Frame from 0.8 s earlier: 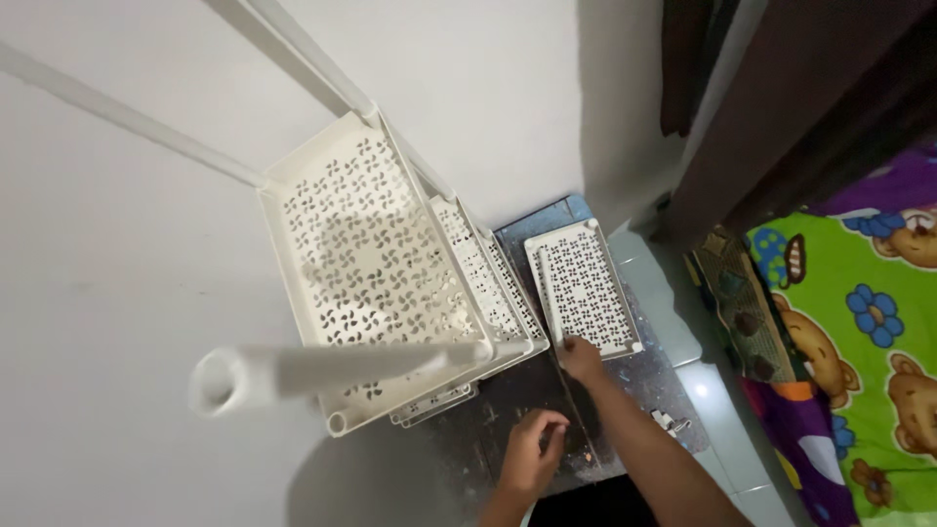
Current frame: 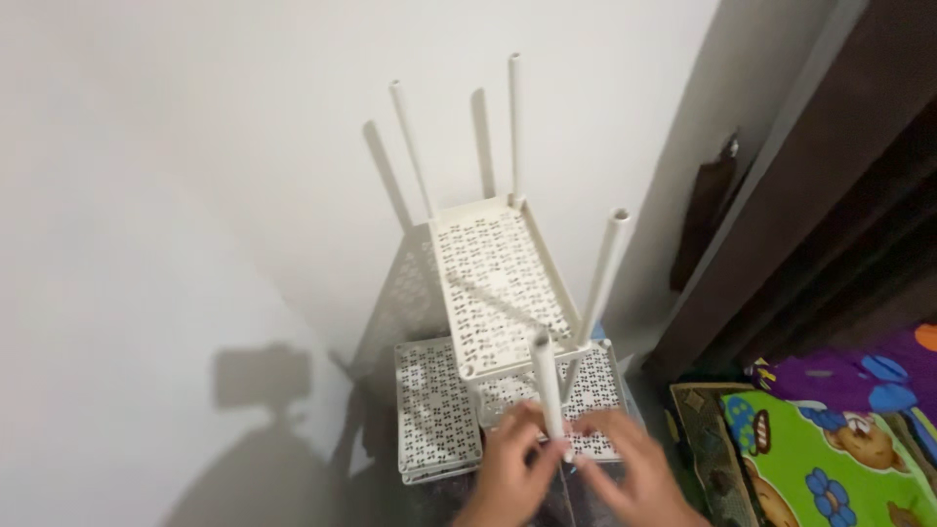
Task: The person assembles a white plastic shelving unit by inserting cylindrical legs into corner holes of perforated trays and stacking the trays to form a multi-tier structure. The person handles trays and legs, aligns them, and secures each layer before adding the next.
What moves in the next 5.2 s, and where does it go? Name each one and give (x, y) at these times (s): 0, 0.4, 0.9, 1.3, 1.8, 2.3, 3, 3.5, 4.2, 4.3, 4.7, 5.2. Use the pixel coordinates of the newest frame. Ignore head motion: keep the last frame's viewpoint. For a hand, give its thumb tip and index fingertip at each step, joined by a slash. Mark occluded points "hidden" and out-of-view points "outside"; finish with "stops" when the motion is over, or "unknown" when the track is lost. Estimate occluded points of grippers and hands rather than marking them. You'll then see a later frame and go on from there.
white plastic tube leg: (549, 389) (458, 305) (445, 297) (440, 316) (449, 411) stops
white perforated plastic tray: (593, 395) (593, 395) (593, 395) (593, 395) (593, 395) (593, 395) (607, 388) (750, 292) (522, 202) (516, 214) (504, 215) (503, 217)
left hand: (567, 447)/(562, 433) (492, 363)/(478, 349) (472, 365)/(461, 349) (473, 372)/(461, 354) (457, 372)/(457, 359) (443, 396)/(445, 390) (443, 416)/(441, 395) (400, 398)/(396, 340) (372, 345)/(409, 234) (388, 354)/(412, 250) (405, 308)/(414, 262) (429, 316)/(423, 269)
right hand: (580, 460)/(583, 429) (455, 325)/(455, 300) (447, 316)/(443, 307) (438, 323)/(436, 318) (545, 447)/(540, 421) (640, 430)/(653, 435) (644, 409)/(655, 408) (818, 406)/(847, 332) (644, 245)/(619, 194) (635, 247)/(609, 201) (608, 251)/(606, 218) (615, 270)/(607, 213)

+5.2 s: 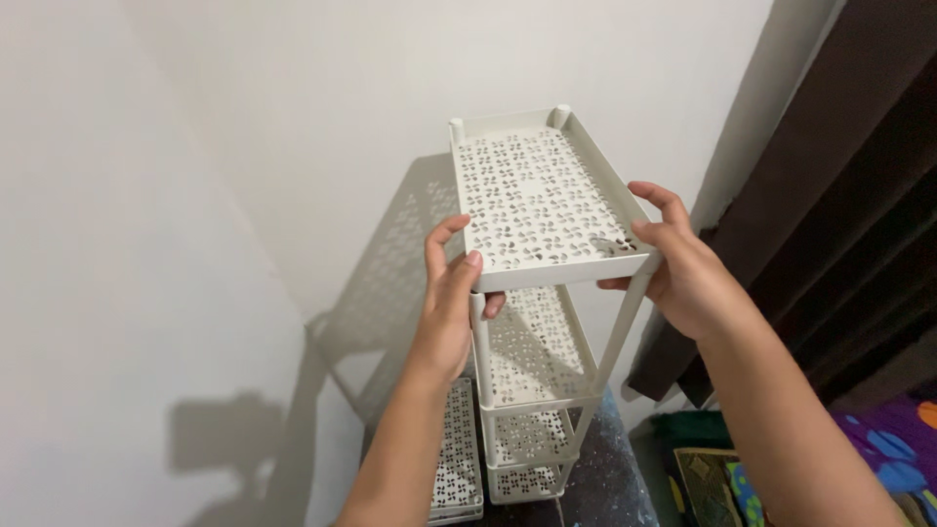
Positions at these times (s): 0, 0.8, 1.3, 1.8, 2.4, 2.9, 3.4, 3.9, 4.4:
white perforated plastic tray: (539, 198) (543, 194) (532, 208) (527, 214) (538, 220) (529, 242) (524, 248) (510, 245) (480, 239)
left hand: (479, 254)/(474, 222) (470, 255)/(473, 221) (468, 268)/(468, 243) (464, 281)/(476, 268) (468, 109)/(447, 112) (475, 121)/(466, 150) (483, 119)/(472, 158) (469, 125)/(469, 141) (465, 114)/(458, 149)
right hand: (639, 224)/(629, 191) (641, 234)/(608, 214) (627, 252)/(608, 258) (638, 258)/(627, 273) (597, 106)/(577, 123) (527, 116)/(540, 139) (526, 119)/(538, 145) (534, 116)/(535, 149) (524, 107)/(528, 151)

